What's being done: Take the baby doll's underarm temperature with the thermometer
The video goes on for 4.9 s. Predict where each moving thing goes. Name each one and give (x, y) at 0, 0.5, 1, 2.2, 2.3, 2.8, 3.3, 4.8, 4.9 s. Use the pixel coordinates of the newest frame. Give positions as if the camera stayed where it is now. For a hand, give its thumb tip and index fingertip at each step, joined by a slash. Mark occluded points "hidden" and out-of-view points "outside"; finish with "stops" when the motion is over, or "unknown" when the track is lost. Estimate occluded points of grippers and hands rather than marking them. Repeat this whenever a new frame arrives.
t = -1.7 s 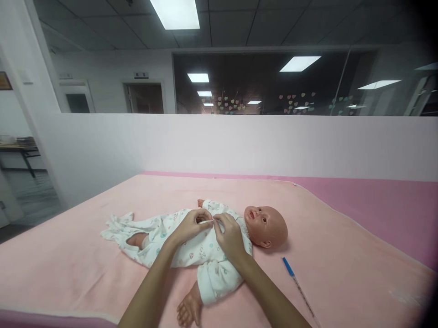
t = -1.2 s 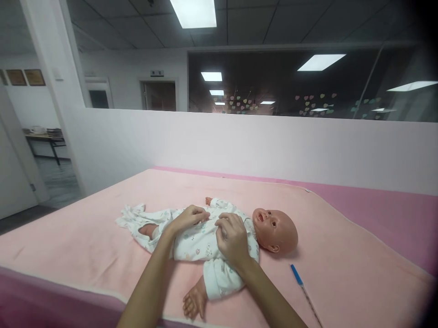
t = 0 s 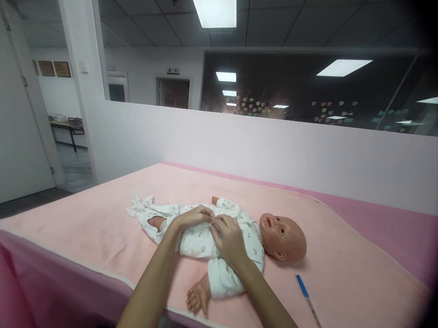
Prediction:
white patterned baby onesie: (198, 240) (198, 239) (199, 239) (199, 238) (199, 237) (204, 232) (199, 225) stops
left hand: (211, 221)/(215, 223) (212, 221)/(215, 225) (215, 220)/(217, 225) (218, 219)/(219, 224) (218, 216)/(219, 221) (229, 195)/(228, 201) (256, 224)/(251, 224) (241, 201)/(240, 199) (241, 201)/(240, 199)
right hand: (214, 226)/(211, 226) (215, 226)/(211, 228) (215, 224)/(216, 223) (218, 223)/(216, 221) (218, 224)/(215, 220) (306, 276)/(304, 273) (323, 304)/(313, 310) (244, 210)/(246, 204) (247, 212)/(247, 206)

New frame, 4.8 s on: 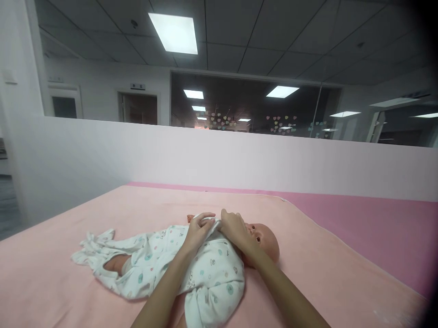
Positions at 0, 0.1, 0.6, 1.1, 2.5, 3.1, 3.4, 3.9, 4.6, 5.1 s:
left hand: (217, 219)/(216, 216) (216, 218)/(216, 216) (218, 221)/(218, 219) (203, 208)/(202, 203) (208, 220)/(201, 228) stops
right hand: (222, 226)/(223, 219) (225, 228)/(224, 221) (224, 236)/(225, 228) (220, 229)/(221, 223) (240, 212)/(250, 226) (249, 213)/(246, 223) (251, 214)/(248, 221) (249, 215)/(251, 226) stops

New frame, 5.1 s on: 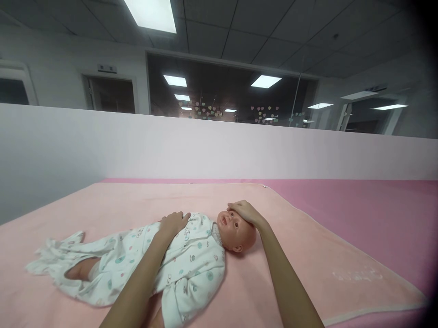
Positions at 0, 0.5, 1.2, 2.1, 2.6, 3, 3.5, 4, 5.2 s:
right hand: (230, 204)/(231, 215) (230, 205)/(231, 213) (230, 205)/(229, 214) (231, 206)/(232, 216) (231, 204)/(231, 215) (230, 205)/(232, 216) (230, 204)/(232, 215) (229, 205)/(232, 216) (193, 231)/(198, 227)

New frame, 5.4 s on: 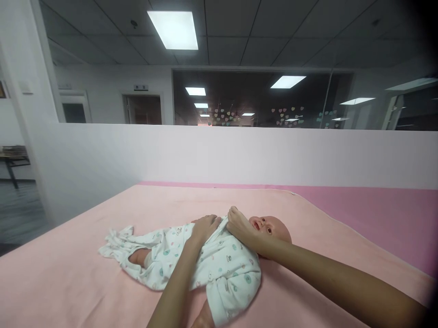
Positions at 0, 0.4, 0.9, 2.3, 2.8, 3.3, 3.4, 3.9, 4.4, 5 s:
glass thermometer with blue end: hidden hidden (260, 230) (254, 239) (256, 250) (300, 293) (298, 290) (292, 277) stops
white patterned baby onesie: (185, 255) (185, 255) (185, 252) (187, 251) (187, 251) (187, 251) (187, 251) (190, 248) (196, 256) (196, 255)
left hand: (220, 217)/(220, 224) (221, 216)/(222, 218) (236, 218)/(241, 224) (227, 235)/(230, 229) (216, 221)/(224, 220) (241, 227)/(241, 228) (242, 230)/(242, 231) (239, 227)/(243, 236) (244, 234)/(248, 235) (242, 231)/(246, 229)
right hand: (229, 228)/(234, 234) (234, 229)/(238, 232) (263, 229)/(264, 232) (282, 250)/(272, 247) (283, 268)/(274, 261) (315, 315)/(312, 309) (310, 309)/(310, 305) (243, 233)/(243, 238) (247, 239)/(242, 240) (247, 238)/(241, 240)

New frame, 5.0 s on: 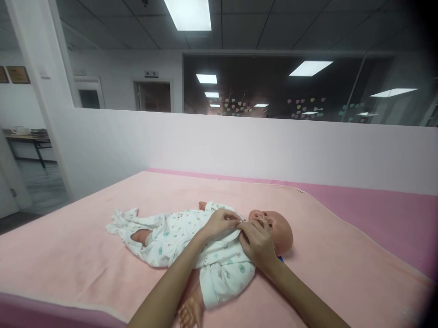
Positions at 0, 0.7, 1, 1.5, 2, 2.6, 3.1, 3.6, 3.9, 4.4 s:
left hand: (240, 222)/(245, 221) (240, 226)/(245, 223) (240, 233)/(245, 225) (235, 228)/(243, 228) (234, 226)/(240, 228) (234, 227)/(238, 228) (234, 228)/(238, 221) (235, 230)/(239, 224) (236, 231)/(241, 223) (234, 234)/(239, 223)

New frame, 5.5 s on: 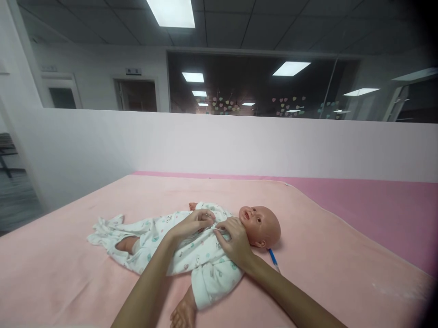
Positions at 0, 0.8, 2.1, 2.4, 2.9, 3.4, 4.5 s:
left hand: (214, 223)/(216, 222) (214, 232)/(216, 225) (206, 229)/(212, 226) (196, 233)/(203, 227) (195, 231)/(200, 223) stops
right hand: (218, 230)/(217, 232) (218, 228)/(216, 231) (218, 233)/(216, 231) (212, 234)/(209, 228) (196, 238)/(198, 235) (200, 235)/(196, 236) (199, 236)/(197, 238)

